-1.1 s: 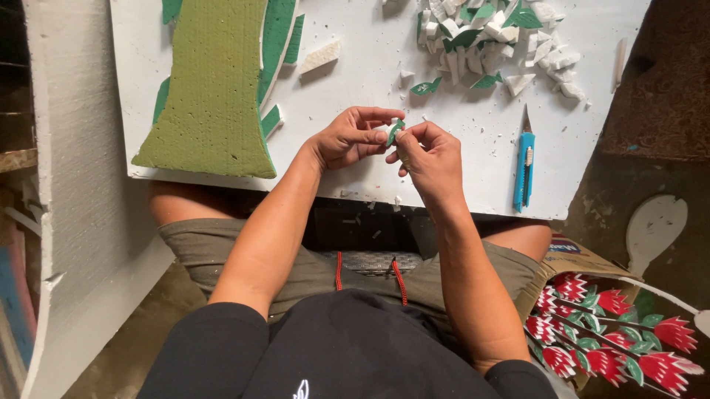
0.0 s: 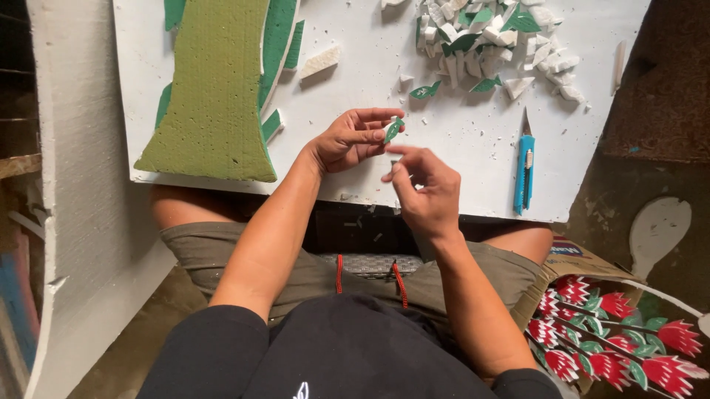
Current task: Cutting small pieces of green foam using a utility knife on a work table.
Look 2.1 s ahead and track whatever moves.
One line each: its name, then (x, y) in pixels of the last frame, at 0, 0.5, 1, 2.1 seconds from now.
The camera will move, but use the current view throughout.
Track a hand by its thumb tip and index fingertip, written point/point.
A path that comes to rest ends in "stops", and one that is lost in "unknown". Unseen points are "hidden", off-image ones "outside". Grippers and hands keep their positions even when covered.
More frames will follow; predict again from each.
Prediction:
right hand: (398, 162)/(394, 170) (400, 142)/(399, 148) (398, 142)/(395, 147) (402, 152)/(395, 155)

